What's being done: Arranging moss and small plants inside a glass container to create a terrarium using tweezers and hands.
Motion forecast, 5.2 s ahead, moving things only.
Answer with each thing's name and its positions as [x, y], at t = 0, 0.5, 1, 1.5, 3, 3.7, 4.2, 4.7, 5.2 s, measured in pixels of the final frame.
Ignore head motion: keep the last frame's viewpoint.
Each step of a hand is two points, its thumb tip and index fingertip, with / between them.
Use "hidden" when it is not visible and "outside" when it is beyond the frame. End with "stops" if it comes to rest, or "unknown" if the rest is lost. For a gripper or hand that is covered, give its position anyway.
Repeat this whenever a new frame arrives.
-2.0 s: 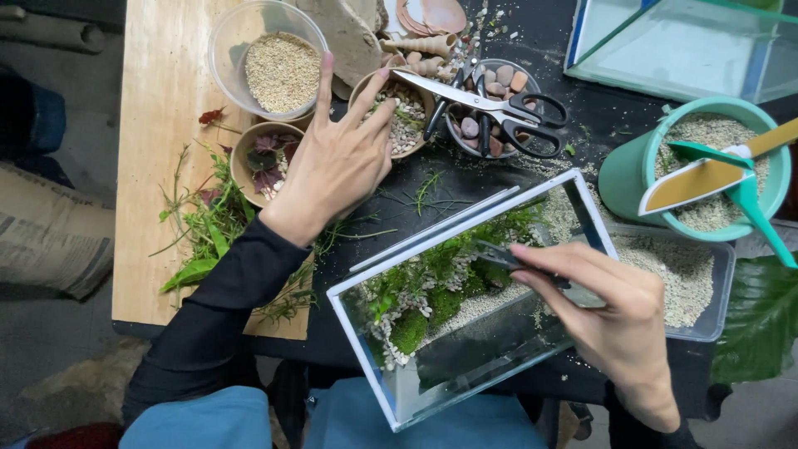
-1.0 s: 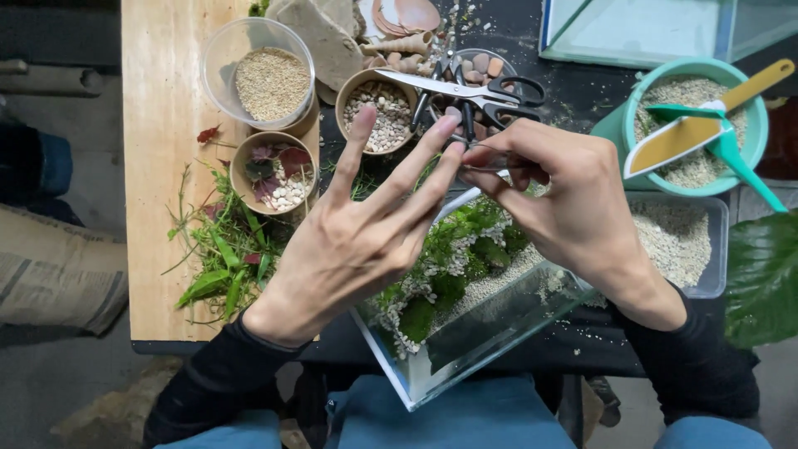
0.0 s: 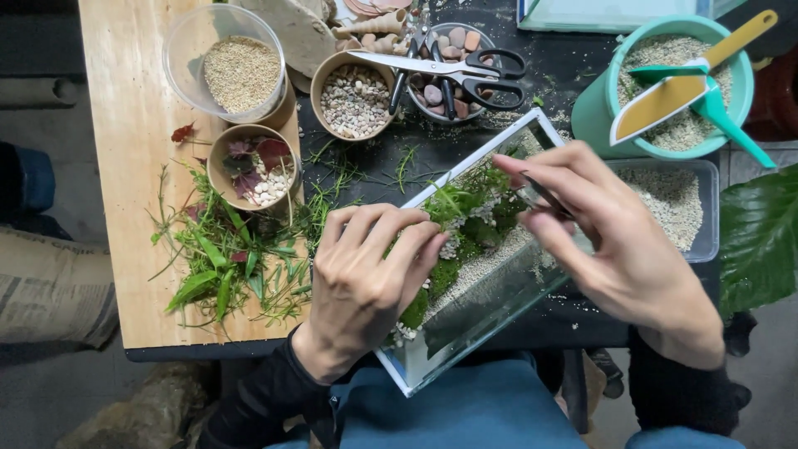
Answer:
metal tweezers: [546, 197] [518, 245] [512, 243] [569, 235] hidden hidden hidden hidden hidden
narrow-leaved green sprig: [451, 210] [459, 225] [467, 235] [527, 214] hidden hidden hidden hidden hidden
left hand: [448, 232]/[431, 229] [453, 234]/[431, 235] [454, 234]/[430, 239] [470, 245]/[448, 223] [477, 248]/[450, 197] [478, 251]/[447, 203] [479, 250]/[455, 195] [489, 204]/[534, 167] [458, 191]/[473, 171]
right hand: [527, 214]/[497, 153] [520, 261]/[501, 219] [531, 258]/[498, 223] [577, 256]/[575, 227] [539, 204]/[542, 227] [551, 212]/[543, 229] [559, 222]/[546, 228] [559, 219]/[549, 232] [555, 216]/[540, 227]

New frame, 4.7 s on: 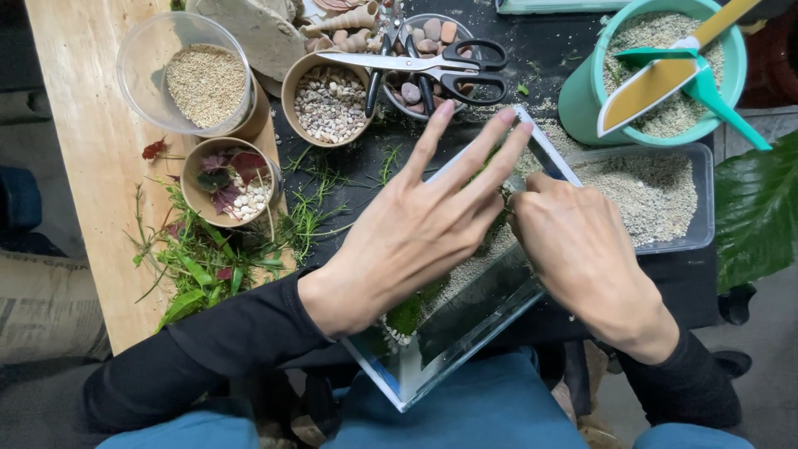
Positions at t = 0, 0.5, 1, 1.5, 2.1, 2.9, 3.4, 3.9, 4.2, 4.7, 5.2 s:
metal tweezers: hidden hidden hidden hidden hidden [581, 224] [567, 204] [496, 190] hidden hidden hidden
left hand: [471, 203]/[515, 161] [439, 190]/[455, 166] [440, 189]/[450, 169] [440, 192]/[450, 175] [451, 193]/[458, 179] [239, 249]/[220, 212] [288, 239]/[271, 234] [312, 219]/[283, 219] [301, 231]/[288, 242] [295, 244]/[282, 251] [294, 244]/[279, 250]
right hand: [547, 210]/[537, 225] [543, 207]/[528, 219] [539, 204]/[520, 217] [535, 206]/[516, 218] [555, 214]/[538, 225] [582, 222]/[592, 187] [563, 203]/[572, 180] [519, 197]/[504, 164] [387, 153]/[346, 156] [321, 201]/[333, 203] [314, 198]/[324, 203]

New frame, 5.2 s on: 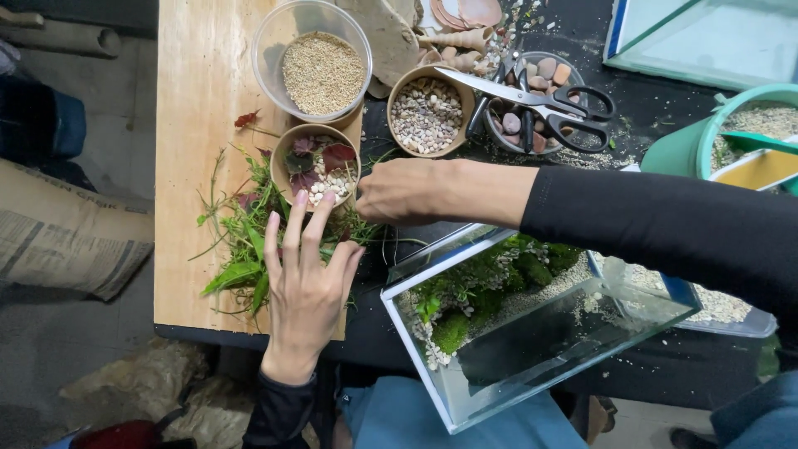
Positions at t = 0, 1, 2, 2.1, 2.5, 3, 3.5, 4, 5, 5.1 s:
metal tweezers: hidden [550, 220] [605, 258] [601, 259] [604, 277] [611, 296] [590, 263] [593, 251] stops
long-stemmed green sprig: hidden [508, 143] [538, 171] [539, 173] [550, 188] [542, 216] [546, 215] [554, 221] stops
dark red leaf on thin stem: hidden [487, 175] [460, 200] [458, 203] [447, 213] stops
left hand: [364, 248]/[350, 250] [428, 196]/[410, 199] [490, 194]/[452, 195] [490, 203]/[468, 172] [536, 249]/[509, 195] [529, 227]/[501, 233] [533, 225]/[502, 234] [537, 224]/[510, 226] stops
right hand: [379, 203]/[385, 209] [571, 154]/[525, 129] [647, 183]/[581, 157] [635, 181]/[579, 159] [623, 212]/[577, 173] [645, 247]/[565, 208] [588, 276]/[571, 249] [581, 269]/[572, 224] [583, 266]/[575, 221] [584, 262]/[574, 220]

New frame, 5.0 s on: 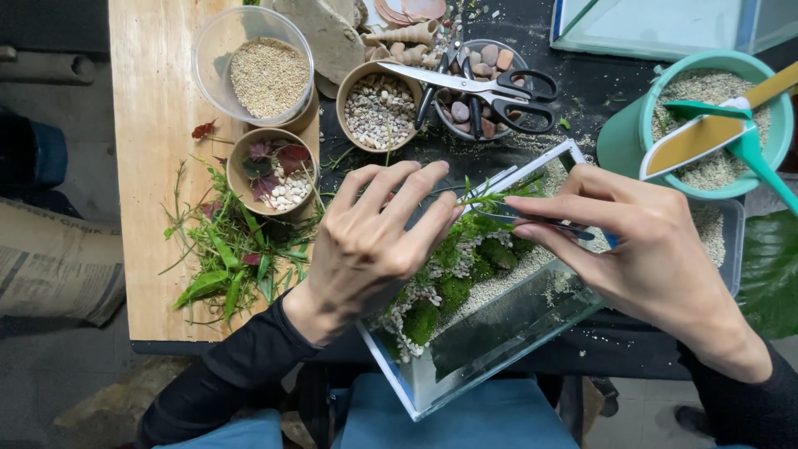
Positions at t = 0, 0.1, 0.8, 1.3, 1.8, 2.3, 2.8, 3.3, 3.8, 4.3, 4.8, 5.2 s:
metal tweezers: [530, 221] [530, 221] [537, 220] [563, 227] [602, 242] [576, 229] [573, 234] [576, 226] [574, 224] [580, 226] [579, 231] [561, 219]
long-stemmed green sprig: [481, 198] [481, 199] [487, 200] [513, 200] [570, 195] [559, 184] [556, 188] [562, 184] [562, 181] [569, 183] [566, 184] [550, 189]
left hand: [462, 200]/[444, 199] [463, 201]/[445, 200] [464, 202]/[446, 199] [477, 216]/[464, 194] [488, 254]/[512, 203] [511, 270]/[524, 187] [509, 270]/[518, 186] [509, 270]/[503, 196] [521, 278]/[504, 193] [505, 199]/[516, 180] [502, 186]/[510, 182] [490, 192]/[492, 194]
right hand: [520, 239]/[505, 194] [521, 235]/[504, 193] [528, 232]/[507, 190] [550, 244]/[542, 203] [590, 246]/[605, 228] [568, 230]/[583, 219] [562, 237]/[579, 223] [567, 230]/[583, 216] [566, 225]/[579, 214] [573, 230]/[590, 227] [569, 233]/[584, 223] [555, 226]/[570, 218]

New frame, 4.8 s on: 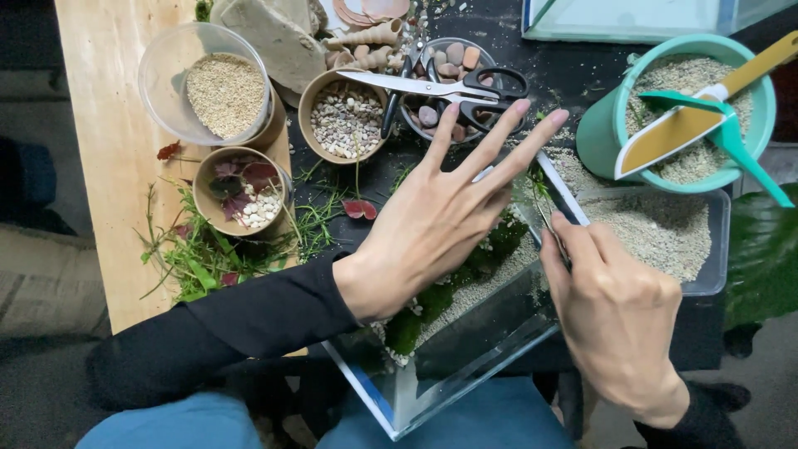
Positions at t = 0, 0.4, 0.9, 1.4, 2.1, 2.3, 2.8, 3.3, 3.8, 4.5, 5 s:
metal tweezers: [552, 229] [534, 218] [523, 213] hidden hidden hidden hidden hidden hidden hidden hidden
long-stemmed green sprig: [536, 182] [521, 187] [512, 195] hidden hidden hidden hidden hidden hidden hidden hidden
left hand: [470, 188]/[479, 183] [459, 194]/[462, 195] [458, 198]/[486, 174] [455, 196]/[481, 177] [460, 195]/[498, 165] [458, 197]/[473, 179] [469, 193]/[518, 157] [471, 201]/[461, 199] [466, 196]/[444, 211] [491, 189]/[478, 182] [481, 194]/[466, 186]
right hand: [542, 232]/[557, 222] [528, 226]/[544, 216] [529, 223]/[544, 234] [555, 230]/[544, 232] [551, 230]/[544, 237] [558, 237]/[548, 240] [555, 240]/[545, 244] [553, 237]/[543, 241] [559, 238]/[549, 242] [558, 233]/[545, 241] [556, 233]/[544, 238]

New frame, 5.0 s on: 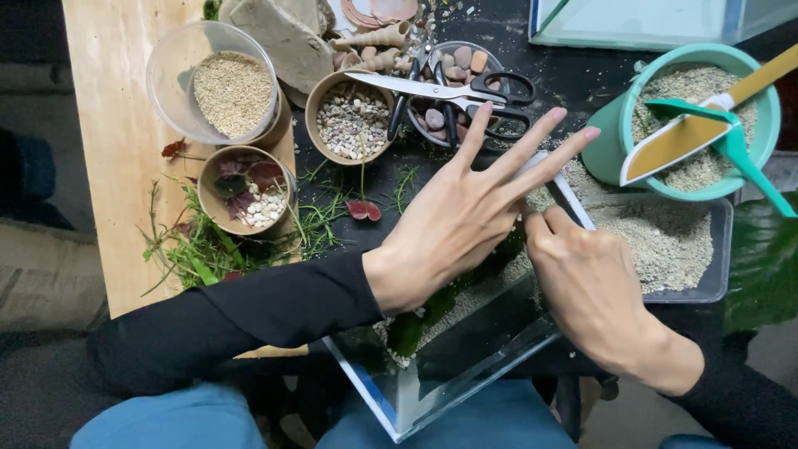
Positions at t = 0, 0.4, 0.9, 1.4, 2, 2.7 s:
left hand: [486, 198]/[471, 189] [483, 197]/[457, 197] [505, 189]/[506, 173] [496, 194]/[481, 185] [478, 196]/[484, 183] [478, 200]/[454, 208]
right hand: [559, 238]/[546, 243] [561, 241]/[551, 250] [552, 237]/[548, 235] [557, 234]/[548, 242] [560, 242]/[552, 251] [556, 251]/[563, 262]

